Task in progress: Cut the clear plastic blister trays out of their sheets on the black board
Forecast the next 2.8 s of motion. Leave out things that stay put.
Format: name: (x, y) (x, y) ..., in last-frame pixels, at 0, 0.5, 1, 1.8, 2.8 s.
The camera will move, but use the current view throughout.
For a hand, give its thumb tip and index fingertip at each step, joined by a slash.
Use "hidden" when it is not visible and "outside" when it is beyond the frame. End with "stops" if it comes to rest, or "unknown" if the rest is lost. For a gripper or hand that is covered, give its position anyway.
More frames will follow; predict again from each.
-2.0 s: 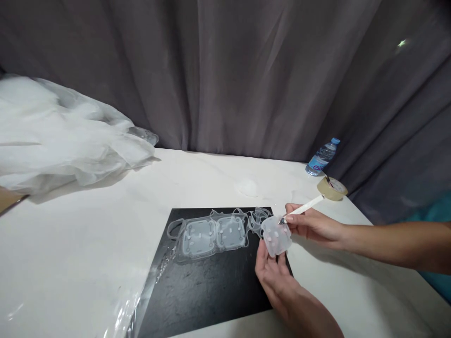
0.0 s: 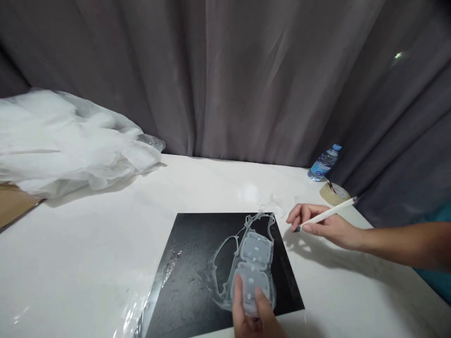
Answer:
white craft knife: (327, 214) (327, 261) (307, 243) (282, 240) (285, 276)
clear plastic blister sheet: (252, 266) (263, 268) (259, 268) (243, 260) (245, 263)
left hand: (251, 291)/(233, 274) (278, 293)/(254, 274) (259, 311)/(238, 283) (235, 295)/(223, 277) (236, 310)/(216, 287)
right hand: (300, 228)/(308, 228) (301, 287)/(307, 290) (283, 264)/(289, 261) (259, 258)/(268, 258) (257, 310)/(257, 300)

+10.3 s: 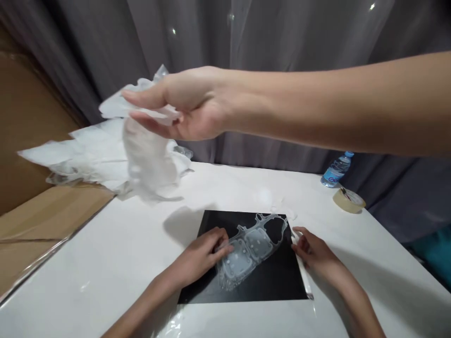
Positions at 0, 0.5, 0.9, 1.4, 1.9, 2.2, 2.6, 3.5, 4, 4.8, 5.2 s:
white craft knife: (301, 266) (301, 266) (279, 259) (287, 242) (286, 259) (282, 258) (280, 261) (282, 269) (279, 288) (282, 249) (281, 243)
clear plastic blister sheet: (248, 253) (243, 246) (237, 238) (234, 234) (237, 242) (237, 239) stops
left hand: (234, 243)/(224, 250) (222, 236)/(221, 243) (216, 227)/(218, 227) (239, 256)/(248, 252) (239, 262)/(247, 258) (242, 274)/(246, 268) (246, 280)/(252, 265) (244, 278)/(250, 266) (248, 283)/(251, 263) (244, 284)/(252, 261) (241, 266)/(251, 264)
right hand: (293, 243)/(290, 232) (292, 242)/(287, 238) (280, 244)/(278, 239) (259, 235)/(255, 245) (258, 254)/(259, 258) (254, 259)/(256, 262) (253, 258)/(255, 263) (257, 261)/(255, 266) (256, 265)/(249, 258) (257, 239)/(251, 246) (256, 232)/(252, 244)

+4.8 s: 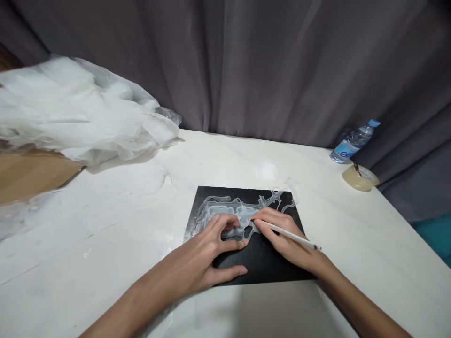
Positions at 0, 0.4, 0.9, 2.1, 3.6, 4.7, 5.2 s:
white craft knife: (287, 234) (286, 227) (287, 218) (289, 237) (306, 254) (254, 268) (328, 256)
clear plastic blister sheet: (236, 217) (234, 216) (233, 214) (232, 206) (239, 230) (240, 234) (243, 236)
left hand: (242, 270)/(251, 245) (238, 252)/(249, 248) (236, 250)/(247, 246) (233, 212)/(232, 219) (245, 224)/(232, 221) (249, 224)/(236, 221) (246, 229)/(236, 226)
right hand: (258, 221)/(250, 229) (256, 214)/(251, 226) (256, 208)/(249, 219) (255, 216)/(245, 221) (273, 229)/(262, 217) (254, 226)/(249, 229) (299, 224)/(278, 224)

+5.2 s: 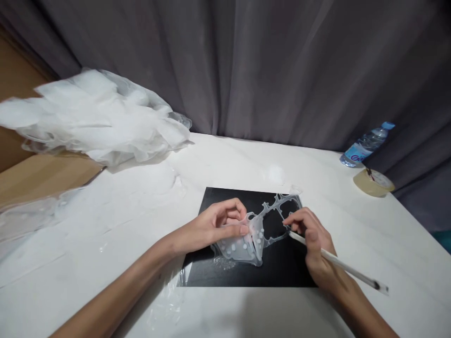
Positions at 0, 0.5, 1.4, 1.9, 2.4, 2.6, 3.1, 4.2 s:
white craft knife: (337, 261) (314, 256) (301, 275) (282, 259) (277, 254) (273, 259) (270, 260) (251, 289)
clear plastic blister sheet: (250, 237) (245, 240) (240, 239) (232, 249) (228, 251) stops
left hand: (252, 229)/(243, 226) (254, 233)/(241, 229) (244, 235)/(238, 230) (229, 248)/(220, 238) (228, 235)/(216, 243) (226, 236)/(219, 241) (223, 243)/(214, 247) (227, 247)/(210, 250)
right hand: (307, 227)/(285, 226) (270, 235)/(274, 231) (258, 249)/(257, 249) (252, 242)/(249, 243) (240, 245)/(242, 250) (240, 248)/(240, 253) (238, 248)/(237, 252) (238, 247)/(233, 243)

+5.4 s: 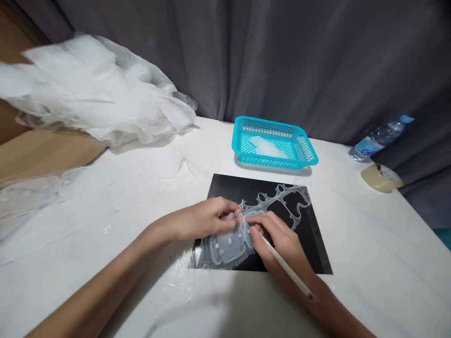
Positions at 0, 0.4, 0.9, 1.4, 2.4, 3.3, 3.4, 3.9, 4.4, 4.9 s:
white craft knife: (284, 265) (289, 269) (281, 272) (288, 273) (292, 262) (336, 242) (334, 241) (315, 238) (369, 221) (348, 252)
clear plastic blister sheet: (242, 233) (245, 230) (250, 223) (251, 223) (249, 221) (248, 229) (247, 230) (250, 230) (256, 223) (252, 200)
clear plastic blister tray: hidden hidden hidden hidden hidden (285, 208) (283, 211) (281, 220) (326, 195) (283, 220)
left hand: (242, 227)/(233, 231) (256, 223)/(249, 232) (260, 220)/(250, 229) (257, 224)/(245, 229) (261, 216)/(251, 227) (265, 206)/(265, 185) (276, 215)/(276, 209) (276, 223)/(271, 229) (262, 209)/(266, 211) (275, 215)/(275, 218)
right hand: (257, 227)/(250, 228) (260, 230)/(256, 228) (265, 225)/(259, 228) (268, 224)/(264, 231) (268, 219)/(263, 220) (301, 202)/(298, 208) (300, 204)/(298, 209) (279, 210)/(287, 216) (335, 182)/(334, 197) (298, 206)/(296, 219)

